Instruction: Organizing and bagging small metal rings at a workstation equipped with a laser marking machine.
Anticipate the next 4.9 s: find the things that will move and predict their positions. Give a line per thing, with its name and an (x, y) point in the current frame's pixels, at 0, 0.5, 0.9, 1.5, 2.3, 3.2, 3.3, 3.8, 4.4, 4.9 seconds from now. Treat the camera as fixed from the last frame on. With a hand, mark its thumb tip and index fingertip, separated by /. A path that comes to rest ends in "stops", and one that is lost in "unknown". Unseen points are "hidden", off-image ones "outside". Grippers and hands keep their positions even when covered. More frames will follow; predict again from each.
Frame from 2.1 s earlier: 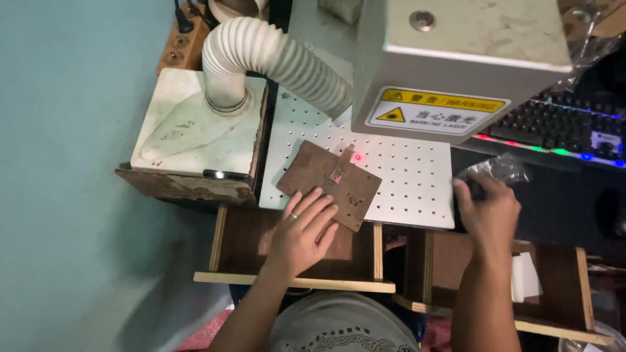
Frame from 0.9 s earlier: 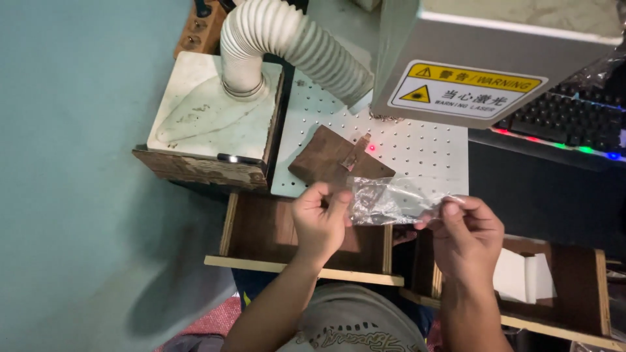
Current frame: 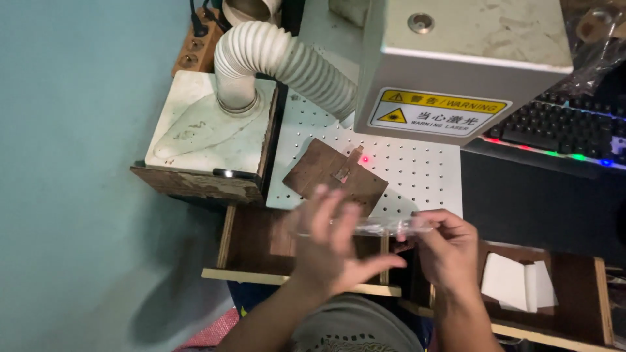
small clear plastic bag: (370, 227) (384, 242) (377, 234) (351, 219) (347, 224) (350, 223) stops
loose pile of small metal rings: hidden hidden (384, 130) (384, 130) (394, 145) (392, 142) (391, 143) hidden hidden (394, 147)
left hand: (407, 263)/(352, 206) (389, 270)/(387, 226) (374, 256)/(374, 216) (369, 245)/(357, 198) (366, 248)/(353, 200) (371, 246)/(358, 200) stops
right hand: (415, 227)/(414, 219) (404, 235)/(398, 239) (402, 235)/(395, 234) (400, 135)/(404, 126) (416, 121)/(412, 116) (377, 155)/(390, 107) (375, 155)/(387, 107) (378, 135)/(387, 126) (381, 122)/(386, 124) (419, 87)/(406, 92)

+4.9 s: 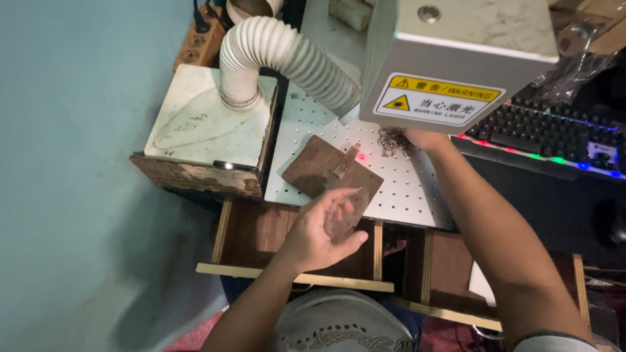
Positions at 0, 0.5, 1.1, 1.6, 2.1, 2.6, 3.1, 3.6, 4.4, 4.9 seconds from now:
small clear plastic bag: (346, 214) (359, 194) (366, 180) (363, 181) (365, 177) (366, 173) (369, 187) stops
handful of small metal rings: hidden hidden (423, 141) (415, 149) (397, 142) (394, 144) (402, 150) (406, 151) stops
left hand: (364, 237)/(353, 193) (374, 212)/(363, 169) (362, 192)/(358, 155) (366, 194)/(356, 155) (363, 197)/(354, 156) (362, 195)/(354, 154) (378, 206)/(367, 166) (382, 205)/(374, 168) stops
right hand: (411, 88)/(398, 93) (436, 131)/(439, 131) (436, 109)/(419, 113) (399, 141)/(398, 150) (387, 161)/(384, 148) (387, 161)/(377, 156) (399, 170)/(389, 168) (393, 172)/(384, 164) (393, 167)/(391, 153) (397, 173)/(391, 153)

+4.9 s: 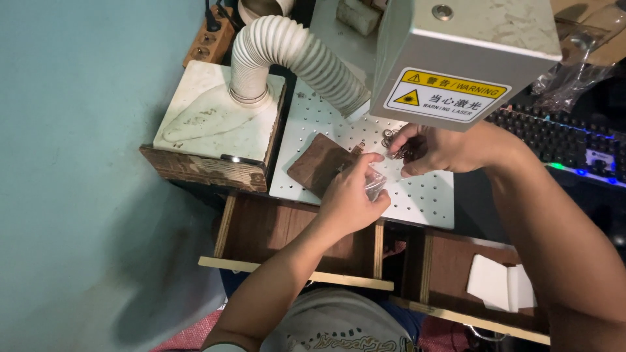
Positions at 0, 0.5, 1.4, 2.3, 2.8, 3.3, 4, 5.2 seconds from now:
small clear plastic bag: (375, 182) (374, 180) (375, 175) (372, 179) (370, 178) (374, 178) (361, 180) (359, 180)
handful of small metal rings: (412, 150) (408, 151) (372, 185) (369, 190) (364, 189) (368, 189) (355, 192) (353, 191)
left hand: (385, 197)/(381, 161) (384, 196)/(381, 161) (382, 196)/(378, 160) (384, 194)/(382, 163) (378, 191)/(373, 160) (385, 194)/(382, 160) (373, 198)/(364, 162) (373, 194)/(365, 161)
right hand: (402, 169)/(396, 150) (404, 175)/(393, 156) (400, 177)/(392, 162) (397, 155)/(390, 138) (444, 208)/(444, 205) (450, 182)/(450, 178) (435, 163)/(433, 173) (429, 167)/(432, 175)

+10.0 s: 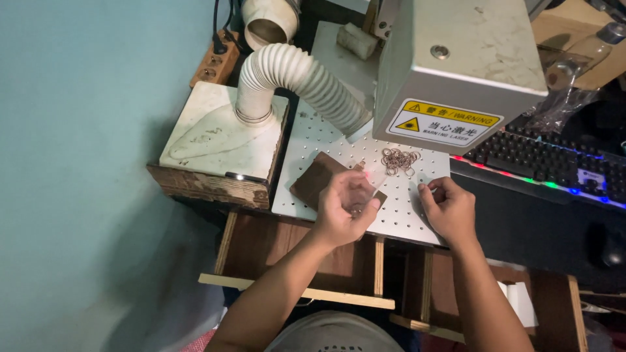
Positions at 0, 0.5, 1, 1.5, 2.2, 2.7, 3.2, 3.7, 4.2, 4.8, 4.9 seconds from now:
small clear plastic bag: (362, 191) (362, 194) (363, 194) (363, 195) (365, 194) (368, 196) (400, 195) (413, 182) (413, 190) (405, 195) (405, 195)
handful of small metal rings: (356, 206) (355, 207) (356, 206) (356, 207) (358, 206) (361, 209) (382, 202) (402, 197) (401, 205) stops
left hand: (377, 202)/(364, 175) (379, 202)/(365, 179) (380, 204)/(366, 180) (380, 204)/(367, 181) (382, 204)/(370, 180) (382, 206)/(373, 185) (412, 203)/(393, 187) (421, 197)/(404, 181) (416, 205)/(404, 191) (409, 223)/(393, 173) (412, 224)/(396, 175)
right hand: (424, 188)/(430, 191) (424, 187)/(430, 192) (425, 188)/(430, 192) (424, 188)/(430, 192) (423, 191)/(428, 194) (522, 248)/(527, 255) (583, 286)/(584, 296) (429, 211)/(434, 203) (416, 210)/(419, 197) (470, 207)/(471, 202) (467, 206)/(469, 200)

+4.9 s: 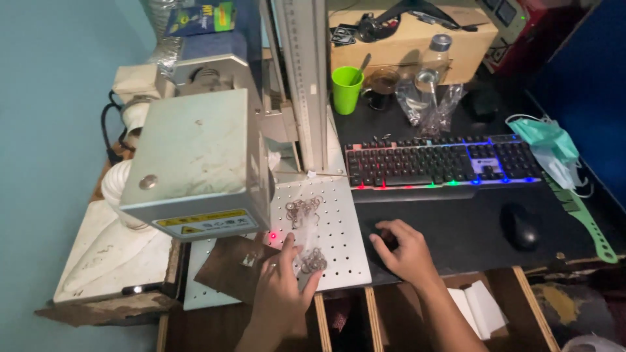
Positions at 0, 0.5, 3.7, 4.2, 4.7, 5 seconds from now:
left hand: (321, 275)/(289, 233) (381, 299)/(372, 247) (396, 254)/(389, 226) (403, 285)/(395, 225) (402, 294)/(389, 246) (331, 254)/(297, 232)

